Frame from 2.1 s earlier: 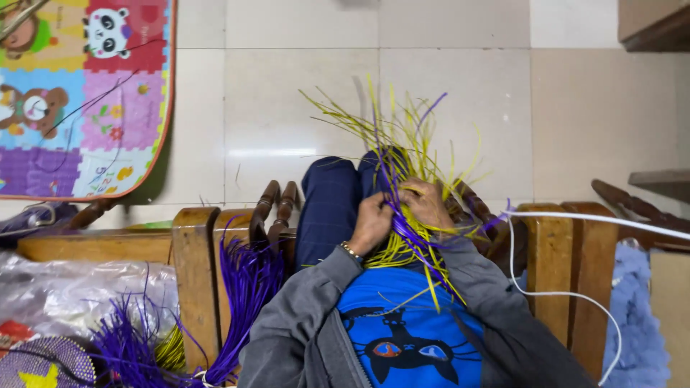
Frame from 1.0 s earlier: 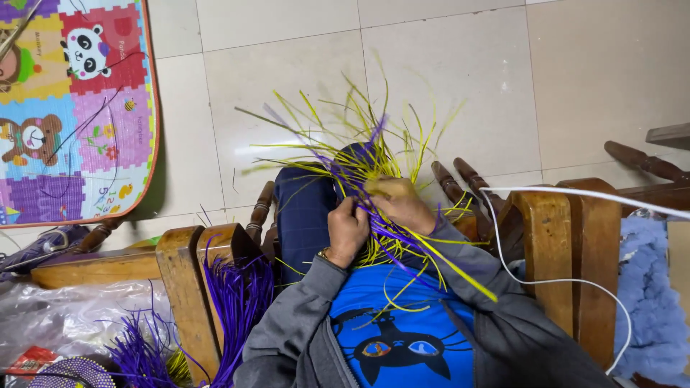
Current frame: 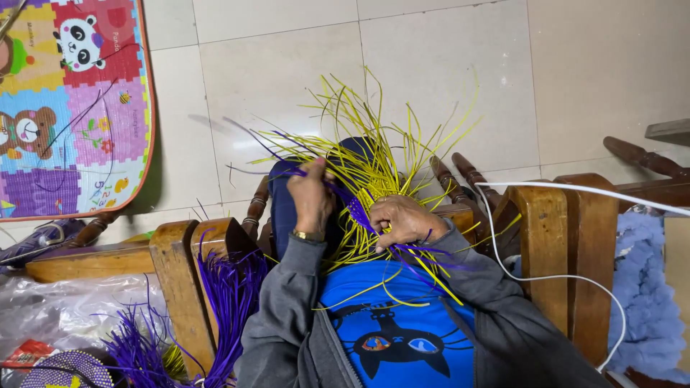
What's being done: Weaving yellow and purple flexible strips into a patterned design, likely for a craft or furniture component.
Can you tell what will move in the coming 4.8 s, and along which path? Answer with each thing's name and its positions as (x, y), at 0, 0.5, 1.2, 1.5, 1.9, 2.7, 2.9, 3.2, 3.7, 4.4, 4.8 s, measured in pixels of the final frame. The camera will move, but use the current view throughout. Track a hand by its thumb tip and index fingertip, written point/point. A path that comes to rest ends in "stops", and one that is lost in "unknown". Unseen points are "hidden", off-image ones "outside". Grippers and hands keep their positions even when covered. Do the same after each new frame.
left hand: (320, 159)/(321, 166) (360, 186)/(363, 194) (371, 206)/(367, 208) (370, 210)/(366, 210) (363, 191)/(364, 202) (363, 185)/(362, 195) (355, 179)/(357, 188) (374, 197)/(371, 203) (372, 201)/(369, 202) (370, 212)/(369, 215) (374, 204)/(371, 210)
right hand: (374, 253)/(385, 229) (369, 204)/(365, 203) (351, 180)/(347, 184) (345, 161)/(336, 171) (363, 181)/(353, 187) (369, 227)/(380, 220) (370, 228)/(380, 220) (371, 189)/(364, 192) (364, 195)/(354, 190) (346, 165)/(343, 175) (375, 217)/(370, 224)

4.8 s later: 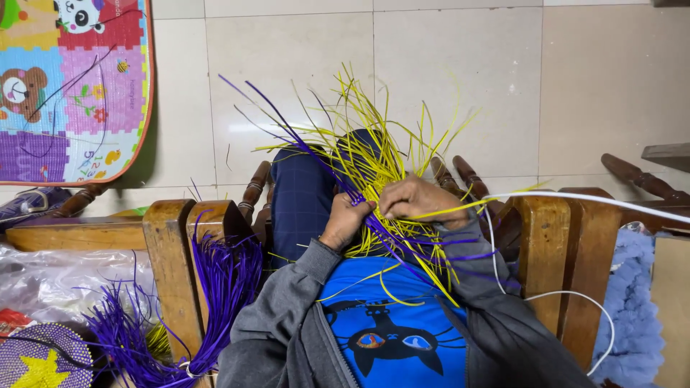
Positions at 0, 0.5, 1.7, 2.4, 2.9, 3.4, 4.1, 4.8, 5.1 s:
tied bundle of purple strips: (215, 337) (215, 337) (215, 337) (215, 337) (215, 337) (215, 337) (225, 325) (213, 341) (196, 375)
left hand: (379, 198)/(376, 204) (378, 204)/(374, 207) (365, 182)/(366, 189) (274, 100)/(276, 106) (139, 91)/(104, 71) (200, 261)/(195, 252) (199, 233)/(200, 222) (202, 256)/(160, 245) (220, 308)/(206, 286)
right hand: (384, 211)/(378, 218) (369, 184)/(360, 173) (371, 246)/(385, 228) (368, 247)/(383, 231) (369, 246)/(379, 233) (368, 245)/(377, 235) (369, 248)/(378, 237) (368, 251)/(377, 240) (362, 248)/(365, 237)

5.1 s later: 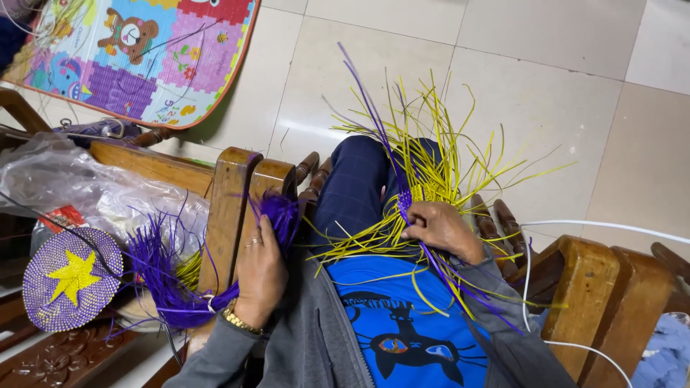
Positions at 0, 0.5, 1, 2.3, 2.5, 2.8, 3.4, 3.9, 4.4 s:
tied bundle of purple strips: (221, 301) (252, 274) (254, 275) (197, 275) (212, 273) (240, 279) stops
single purple strip: hidden hidden hidden (498, 156) (506, 157) (460, 167) (406, 197) (391, 161) (410, 192)
left hand: (267, 243)/(264, 217) (325, 246)/(338, 222) (330, 246)/(346, 224) (222, 245)/(216, 216) (255, 267)/(223, 216) (352, 247)/(342, 227) (405, 202)/(404, 202) (298, 153)/(295, 159) (405, 194)/(401, 195)
right hand: (405, 233)/(411, 223) (384, 221)/(382, 215) (374, 226)/(373, 223) (539, 165)/(540, 163) (545, 160)/(549, 160) (478, 166)/(477, 162) (408, 209)/(409, 186) (495, 157)/(490, 161) (412, 196)/(407, 188)

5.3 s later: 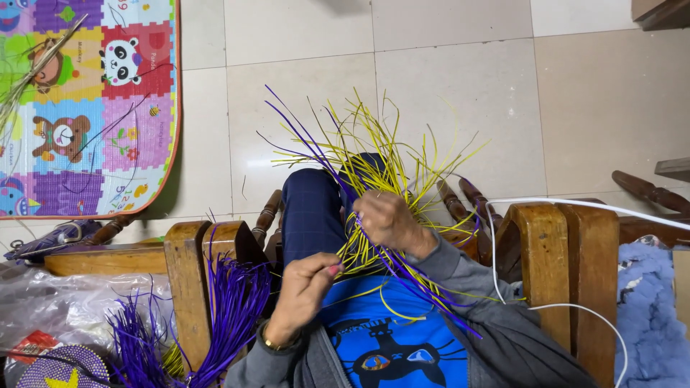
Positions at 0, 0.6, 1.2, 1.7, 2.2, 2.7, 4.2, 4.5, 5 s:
single purple strip: (354, 233) (318, 210) (354, 202) (347, 190) (414, 163) (383, 202) (403, 169) (411, 168) hidden
left hand: (334, 267)/(344, 271) (124, 325)/(128, 310) (352, 209)/(354, 202) (263, 211)/(278, 217) (293, 206)/(297, 211) (361, 203)/(346, 203) (366, 206)/(370, 210) (360, 203)/(364, 213) (361, 206)/(362, 214)
right hand: (364, 209)/(357, 211) (460, 144)/(451, 140) (359, 204)/(356, 202) (413, 164)/(408, 168) (453, 151)/(449, 152) (385, 203)/(381, 202) (375, 198)/(370, 203) (378, 202)/(380, 206) (384, 246)/(404, 252)

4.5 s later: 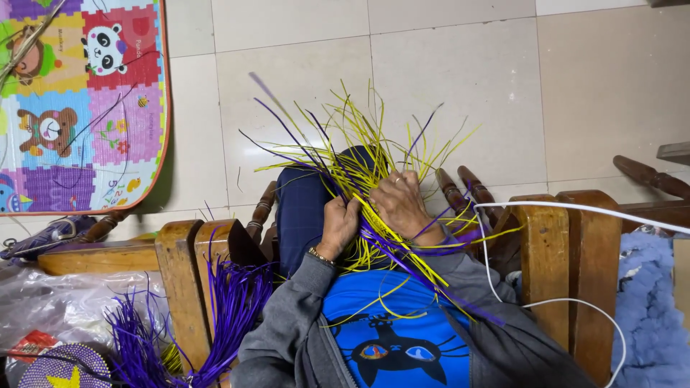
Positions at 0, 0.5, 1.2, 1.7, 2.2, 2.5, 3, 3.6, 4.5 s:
single purple strip: (406, 160) hidden hidden hidden (387, 189) (407, 184) hidden hidden hidden
left hand: (355, 196)/(359, 206) (356, 199)/(357, 207) (358, 194)/(359, 195) (363, 190)/(363, 194) (367, 191)/(367, 199) (363, 191)/(363, 201) (353, 192)/(347, 192) (370, 204)/(351, 193) (383, 237)/(366, 210)
right hand: (373, 196)/(374, 200) (378, 245)/(399, 249) (363, 207)/(355, 198) (371, 199)/(373, 201) (405, 178)/(399, 181) (454, 157)/(465, 150) (368, 202)/(365, 202) stops

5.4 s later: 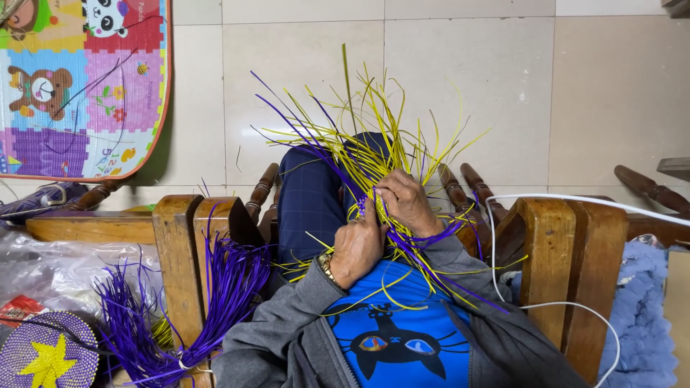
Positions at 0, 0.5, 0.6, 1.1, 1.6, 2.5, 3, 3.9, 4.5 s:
left hand: (387, 228)/(367, 199) (381, 223)/(369, 205) (375, 209)/(375, 195) (366, 184)/(366, 179) (355, 204)/(357, 201) (380, 190)/(375, 190) (381, 192)/(375, 189) (373, 192)/(373, 199) (373, 194)/(371, 199)
right hand: (377, 186)/(378, 190) (378, 185)/(377, 189) (379, 184)/(378, 188) (382, 185)/(381, 189) (380, 186)/(379, 187) (378, 192)/(383, 195) (379, 197)/(378, 197) (382, 203)/(376, 202) (379, 180)/(375, 191)

